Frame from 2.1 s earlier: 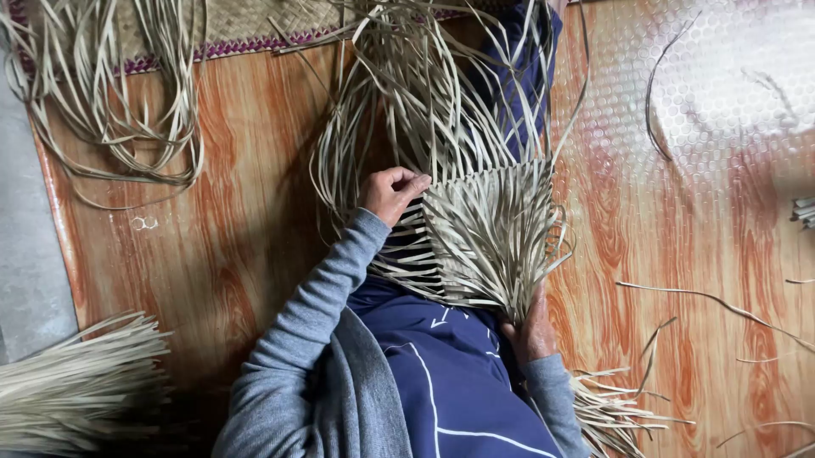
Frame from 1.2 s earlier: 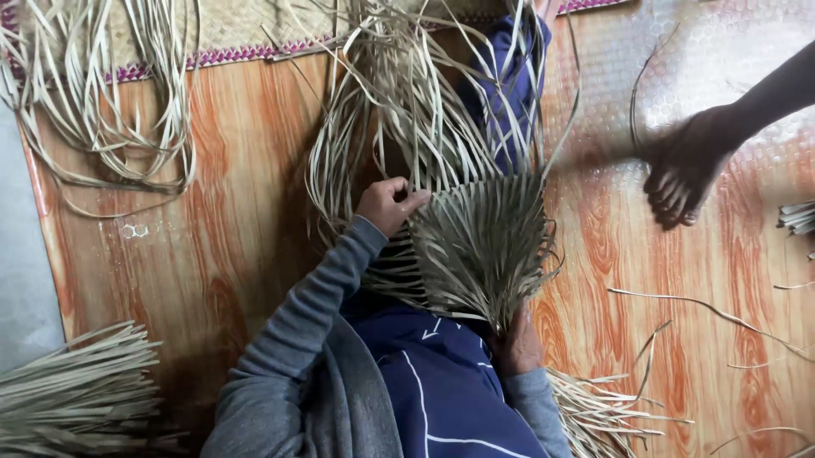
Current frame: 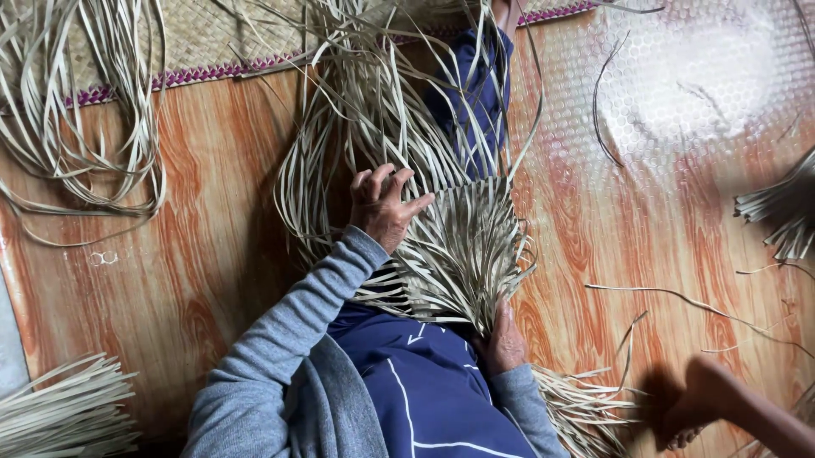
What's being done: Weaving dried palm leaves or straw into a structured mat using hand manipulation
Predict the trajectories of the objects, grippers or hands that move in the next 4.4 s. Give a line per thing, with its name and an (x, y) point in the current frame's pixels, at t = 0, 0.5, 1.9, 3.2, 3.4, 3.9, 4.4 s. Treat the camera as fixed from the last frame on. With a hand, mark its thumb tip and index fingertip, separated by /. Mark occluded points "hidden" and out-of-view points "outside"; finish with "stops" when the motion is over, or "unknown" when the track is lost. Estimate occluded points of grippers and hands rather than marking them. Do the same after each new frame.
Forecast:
partly woven palm leaf mat: (458, 244) (462, 246) (467, 247) (450, 246) (451, 250) (463, 245) (459, 215)
left hand: (419, 199)/(427, 193) (432, 204)/(451, 189) (437, 192)/(485, 187) (468, 249)/(482, 233) (471, 277)/(479, 267) (348, 248)/(362, 236) (398, 303)/(394, 305)
right hand: (478, 341)/(502, 296) (476, 341)/(503, 295) (477, 344)/(503, 295) (474, 341)/(505, 292) (475, 343)/(505, 293) (496, 333)/(516, 295) (469, 302)/(492, 270)

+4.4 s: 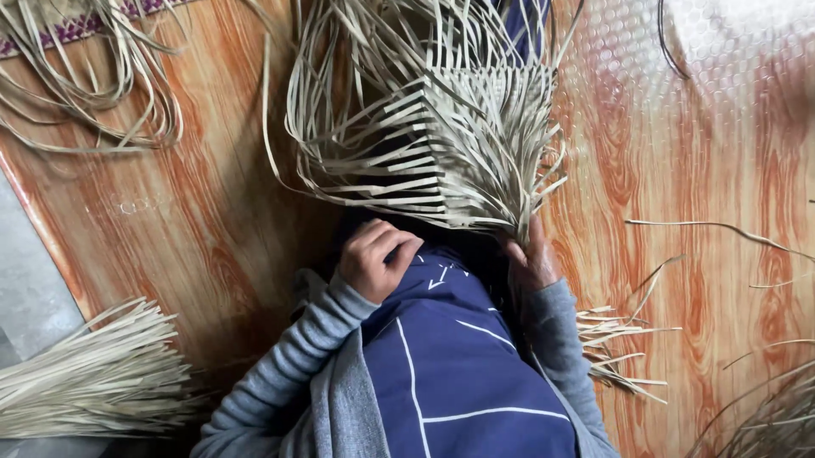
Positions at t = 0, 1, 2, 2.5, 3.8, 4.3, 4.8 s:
partly woven palm leaf mat: (490, 142) (483, 141) (483, 146) (487, 149) (493, 157) stops
left hand: (419, 239)/(415, 242) (425, 254)/(425, 249) (427, 243)/(427, 201) (432, 232)/(428, 194) (440, 189)/(423, 147) (444, 189)/(426, 154) (451, 182)/(429, 155)
right hand: (495, 240)/(523, 206) (497, 246)/(524, 214) (499, 246)/(522, 214) (500, 250)/(522, 217) (502, 257)/(524, 227) stops

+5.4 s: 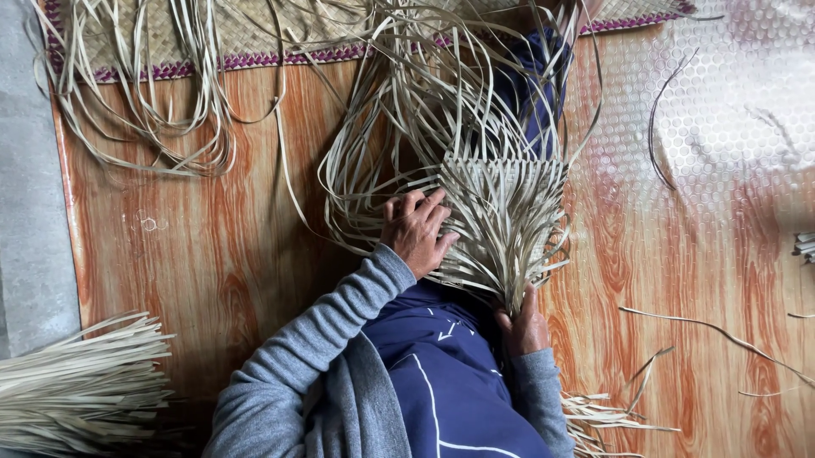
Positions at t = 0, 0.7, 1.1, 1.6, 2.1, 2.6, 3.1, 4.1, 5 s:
partly woven palm leaf mat: (502, 223) (500, 222) (500, 224) (499, 232) (500, 242) (501, 241) (503, 242) (504, 244) (506, 250)
left hand: (458, 235)/(447, 212) (460, 226)/(445, 178) (465, 214)/(451, 165) (457, 206)/(452, 172) (451, 246)/(452, 209) (452, 217)/(456, 190) (474, 223)/(479, 191) (512, 218)/(514, 189) (524, 215)/(534, 188)
right hand: (500, 313)/(522, 287) (500, 314)/(522, 288) (499, 315)/(522, 287) (491, 325)/(515, 295) (508, 338)/(531, 303) (506, 338)/(529, 302) (503, 337)/(526, 306) (499, 336)/(523, 304) (496, 340)/(518, 304)

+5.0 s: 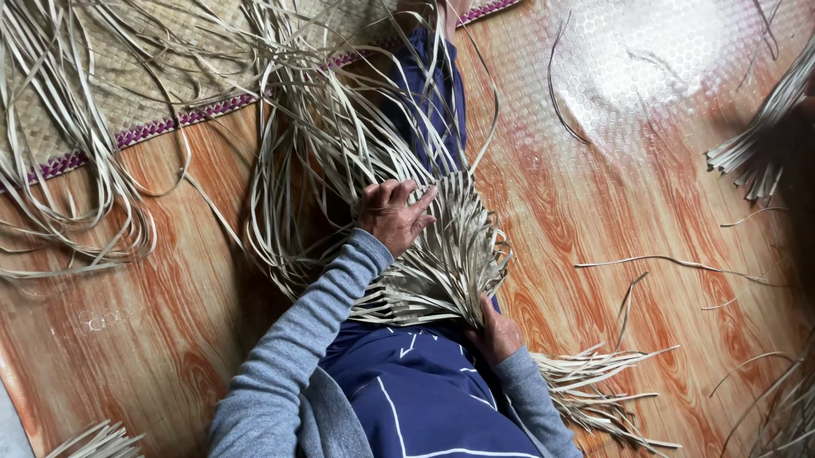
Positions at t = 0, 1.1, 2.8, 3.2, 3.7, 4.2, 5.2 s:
partly woven palm leaf mat: (442, 251) (442, 256) (462, 281) (436, 283) (498, 204) (452, 209) (417, 249)
left hand: (436, 216)/(436, 188) (461, 216)/(461, 188) (311, 272)/(299, 263) (317, 276)/(308, 271) (254, 346)/(207, 381) (441, 281)/(408, 247) (353, 241)/(353, 255)
right hand: (470, 337)/(478, 295) (470, 339)/(477, 298) (561, 307)/(549, 311) (523, 293)/(513, 296) (519, 299)/(516, 292) (460, 313)/(467, 297) (531, 408)/(523, 371)

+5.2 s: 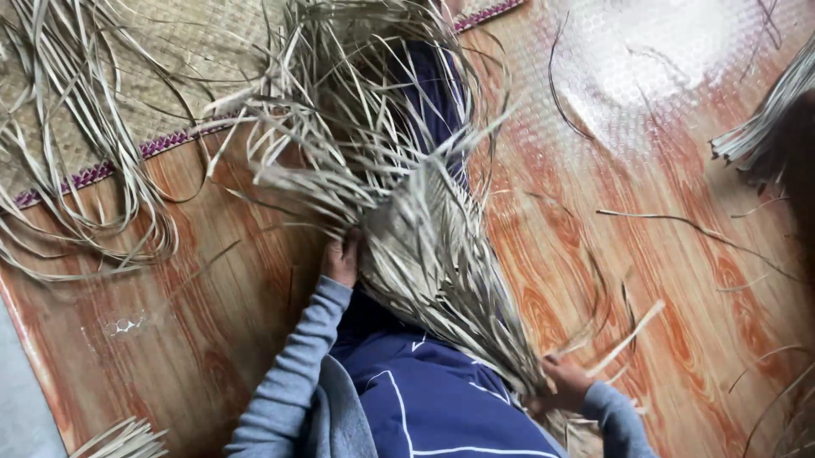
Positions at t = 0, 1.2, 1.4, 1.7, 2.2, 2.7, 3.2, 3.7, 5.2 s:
partly woven palm leaf mat: (420, 242) (396, 253) (387, 259) (396, 256) (394, 253) (392, 251) (386, 256) (387, 256) (419, 237)
left hand: (359, 233)/(360, 249) (359, 236)/(348, 249) (354, 242)/(332, 235) (361, 223)/(337, 234) (362, 206)/(344, 244) (402, 180)/(376, 199) (372, 29)/(379, 52) unknown
right hand: (537, 400)/(528, 363) (414, 266)/(411, 245) (410, 263)/(404, 251) (409, 273)/(415, 249) (386, 290)/(368, 258) (383, 291)/(364, 265) (386, 291)/(367, 266) (383, 294)/(364, 263) (498, 279)/(493, 274)

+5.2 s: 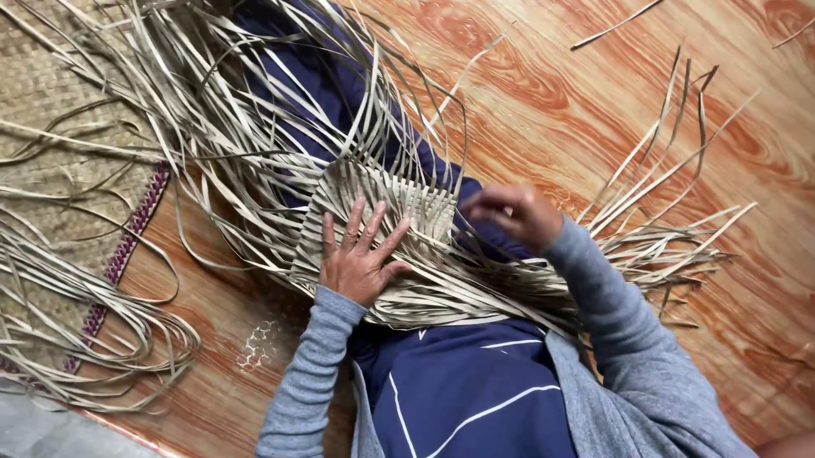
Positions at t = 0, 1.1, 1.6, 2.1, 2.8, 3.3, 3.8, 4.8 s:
partly woven palm leaf mat: (378, 232) (358, 235) (356, 234) (354, 236) (359, 236) (356, 235) (359, 235) (370, 241)
left hand: (411, 268)/(408, 223) (418, 266)/(414, 228) (418, 267)/(410, 228) (418, 267)/(410, 230) (415, 265)/(403, 231) (416, 263)/(405, 231) (419, 263)/(406, 236) (429, 256)/(414, 241)
right hand: (473, 221)/(466, 217) (442, 200)/(427, 199) (426, 196)/(411, 193) (417, 193)/(396, 187) (398, 186)/(383, 181) (401, 187)/(383, 180) (399, 180)/(382, 176) (388, 180)/(361, 176)

